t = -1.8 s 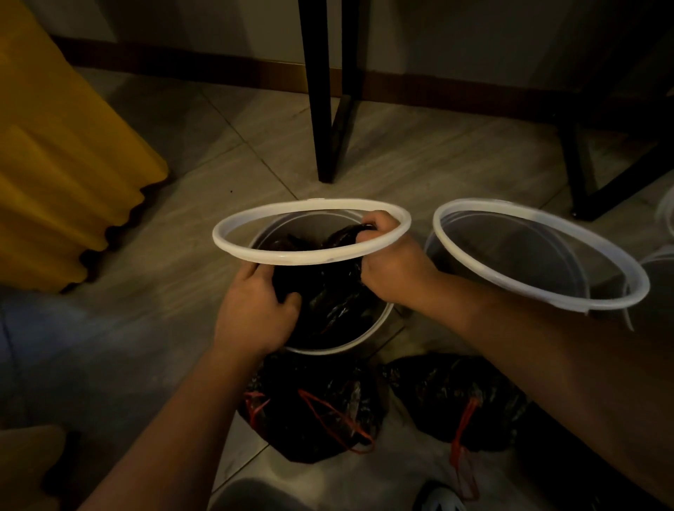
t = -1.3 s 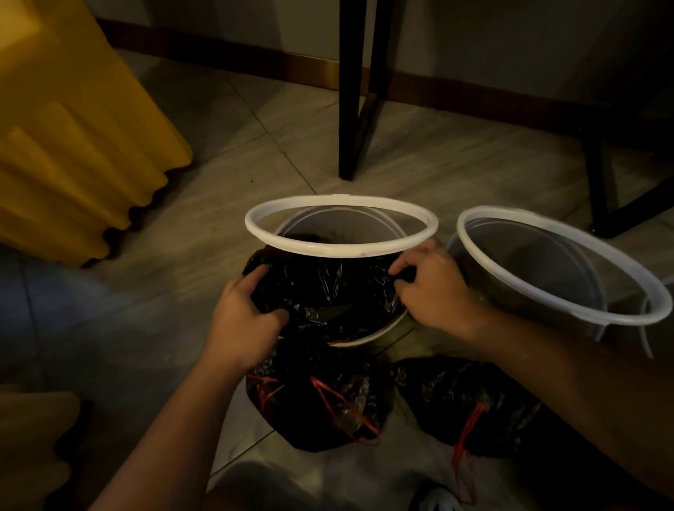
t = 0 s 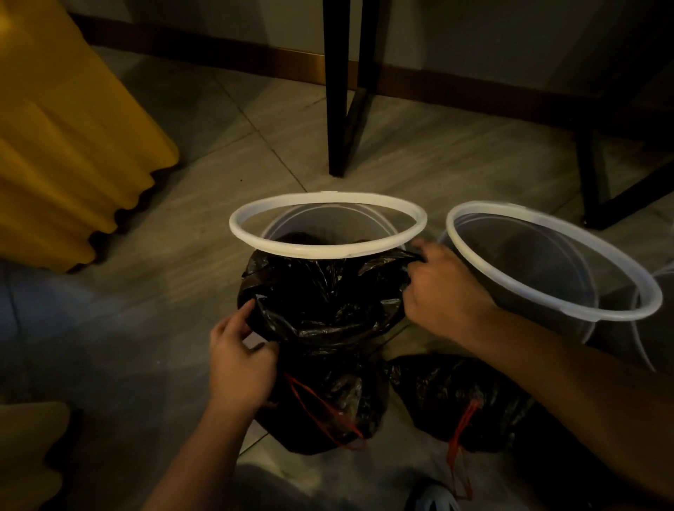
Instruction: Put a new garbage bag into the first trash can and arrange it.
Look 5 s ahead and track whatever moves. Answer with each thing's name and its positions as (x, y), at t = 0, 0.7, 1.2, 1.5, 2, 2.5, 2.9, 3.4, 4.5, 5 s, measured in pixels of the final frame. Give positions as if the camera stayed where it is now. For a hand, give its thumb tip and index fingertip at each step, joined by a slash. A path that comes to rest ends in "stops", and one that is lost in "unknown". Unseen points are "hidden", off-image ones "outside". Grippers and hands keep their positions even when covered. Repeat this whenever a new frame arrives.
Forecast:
black garbage bag: (324, 297) (329, 295) (325, 294) (322, 291) (333, 293) (315, 286) (316, 277) (319, 280) (320, 281) (312, 278)
white trash can rim ring: (327, 224) (327, 224) (327, 224) (327, 224) (327, 224) (323, 211) (340, 128) stops
left hand: (269, 340)/(257, 299) (256, 284)/(258, 264) (249, 266)/(248, 255) (256, 285)/(246, 254) (286, 291)/(289, 268) (251, 242)/(266, 226) (273, 225)/(303, 200) (305, 196)/(307, 205) (253, 295)/(247, 302) (238, 288)/(237, 295)
right hand: (414, 288)/(419, 293) (403, 249)/(398, 239) (391, 244)/(392, 240) (385, 257)/(383, 244) (376, 232)/(376, 227) (382, 223)/(383, 223) (390, 227)/(375, 219) (387, 229)/(373, 220) (403, 275)/(392, 258) (389, 286)/(378, 278)

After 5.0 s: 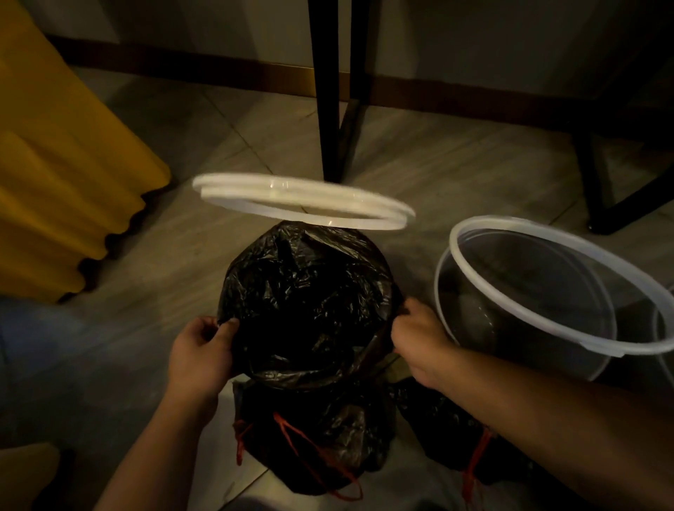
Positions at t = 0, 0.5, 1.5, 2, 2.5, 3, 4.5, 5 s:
black garbage bag: (310, 306) (312, 305) (316, 299) (313, 293) (313, 293) (313, 293) (313, 295) (319, 282)
white trash can rim ring: (305, 202) (305, 202) (305, 202) (319, 253) (321, 289) (321, 290) stops
left hand: (231, 319)/(231, 328) (231, 318)/(232, 326) (243, 325)/(249, 336) (193, 301)/(220, 309) (247, 334)/(242, 326) (250, 339)/(245, 330) (310, 370)/(230, 294) (309, 368)/(234, 291)
right hand: (391, 310)/(380, 301) (388, 326)/(386, 329) (376, 393)/(375, 403) (354, 306)/(340, 290) (358, 350)/(352, 356) (359, 355)/(354, 355) (342, 306)/(345, 288) (294, 329)/(299, 325)

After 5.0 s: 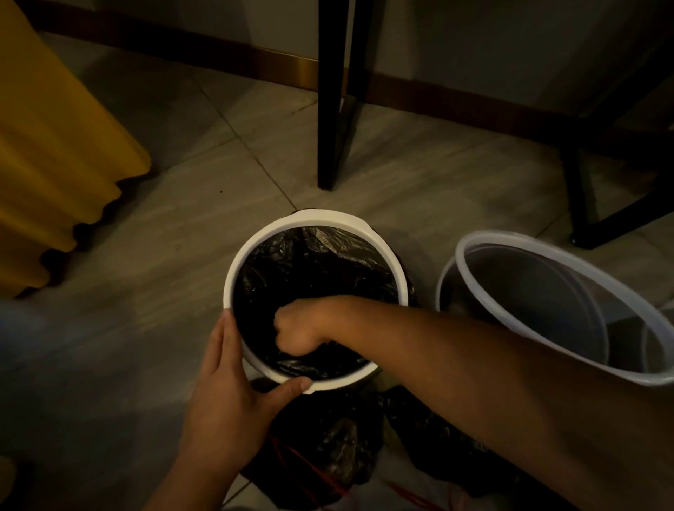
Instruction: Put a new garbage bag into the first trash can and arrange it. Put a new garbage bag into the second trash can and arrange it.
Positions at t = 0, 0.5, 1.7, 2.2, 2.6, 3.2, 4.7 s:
black garbage bag: (314, 290) (312, 293) (294, 273) stops
white trash can rim ring: (316, 300) (316, 298) (304, 276) stops
left hand: (308, 388)/(227, 301) (311, 381)/(232, 296) (289, 192)/(271, 156) outside outside outside unknown
right hand: (286, 339)/(291, 334) (302, 352)/(307, 341) (382, 238)/(361, 241) outside outside unknown

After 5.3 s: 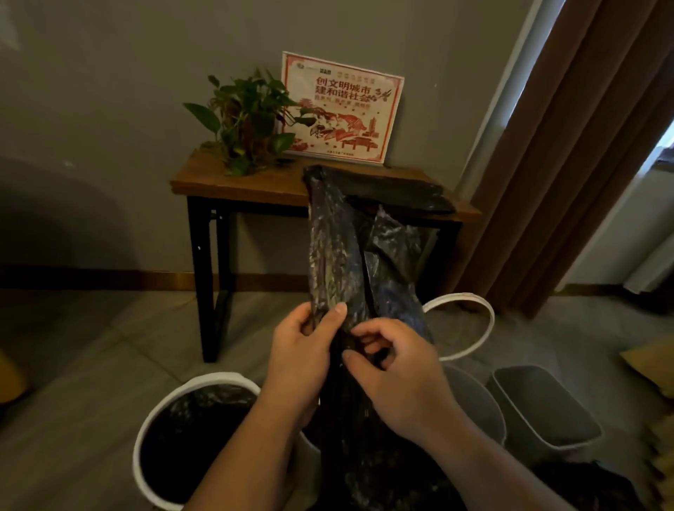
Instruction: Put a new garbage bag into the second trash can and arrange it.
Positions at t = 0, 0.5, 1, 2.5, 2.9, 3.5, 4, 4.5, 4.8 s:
black garbage bag: (363, 316) (355, 449) (399, 408) (392, 362) (396, 358) (401, 370) (402, 372) (397, 371) (395, 372)
left hand: (339, 304)/(345, 307) (364, 349)/(363, 340) (376, 338)/(392, 336) (316, 356)/(328, 334) (292, 357)/(293, 334) (313, 360)/(316, 349) (316, 354)/(315, 349) (308, 375)/(310, 359) (306, 363)/(303, 355)
right hand: (341, 351)/(349, 335) (357, 374)/(353, 356) (391, 334)/(384, 346) (450, 327)/(444, 321) (457, 343)/(448, 343) (460, 357)/(449, 343) (457, 355)/(455, 351) (457, 362)/(454, 355) (454, 367)/(447, 349)

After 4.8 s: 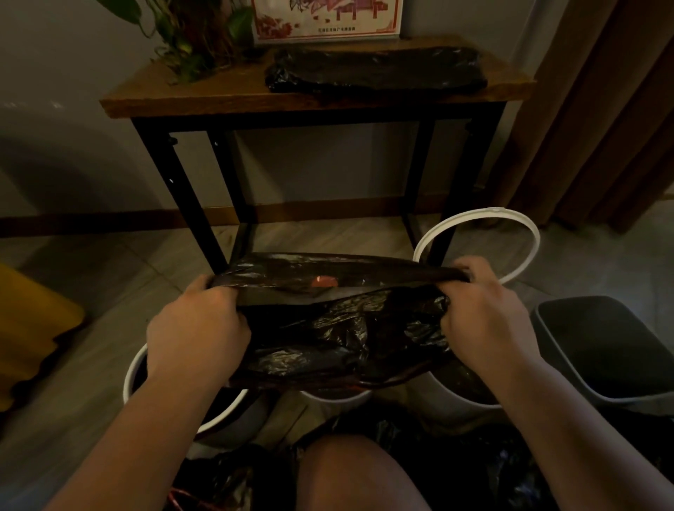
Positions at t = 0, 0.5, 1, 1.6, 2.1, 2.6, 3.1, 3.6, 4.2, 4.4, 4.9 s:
black garbage bag: (339, 325) (323, 318) (319, 338) (318, 363) (311, 360) (308, 364) (323, 340) (320, 349) (330, 365) (339, 382) (326, 440)
left hand: (234, 312)/(232, 303) (210, 313)/(223, 298) (233, 323)/(216, 316) (206, 347)/(226, 336) (214, 340)/(214, 336) (206, 369)/(209, 331) (226, 352)/(244, 349) (223, 375)/(222, 347) (230, 381)/(242, 348) (247, 401)/(251, 358) (265, 434)/(265, 410)
right hand: (443, 313)/(437, 289) (422, 305)/(416, 302) (420, 291)/(425, 302) (402, 329)/(398, 322) (405, 346)/(399, 344) (399, 334)/(397, 337) (405, 317)/(415, 319) (409, 327)/(405, 326) (419, 338)/(420, 332) (424, 348)/(430, 355) (412, 426)/(392, 401)

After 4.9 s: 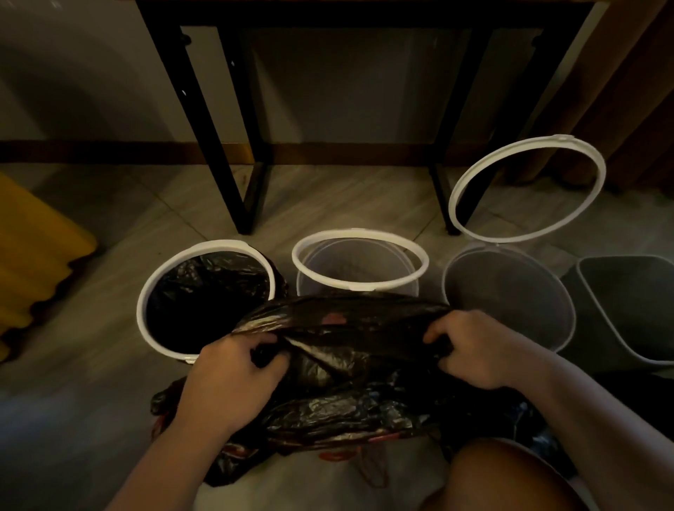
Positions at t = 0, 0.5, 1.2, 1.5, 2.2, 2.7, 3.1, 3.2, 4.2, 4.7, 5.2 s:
black garbage bag: (348, 371) (346, 325) (357, 285) (356, 294) (364, 295) (362, 288) (363, 285) (364, 286) (357, 289) (357, 293) (365, 294)
left hand: (285, 358)/(285, 336) (323, 320)/(320, 292) (358, 281)/(360, 272) (350, 311)/(346, 303) (342, 293)/(344, 282) (329, 292)/(328, 264) (321, 291)/(327, 269) (326, 299)/(322, 267) (314, 340)/(300, 308) (324, 344)/(297, 295) (309, 321)/(310, 293)
right hand: (440, 364)/(419, 340) (385, 296)/(377, 267) (379, 296)/(373, 279) (379, 312)/(376, 303) (382, 271)/(381, 263) (406, 283)/(393, 251) (433, 263)/(429, 258) (433, 268)/(432, 261) (438, 292)/(434, 276) (426, 299)/(427, 296) (429, 275)/(433, 275)

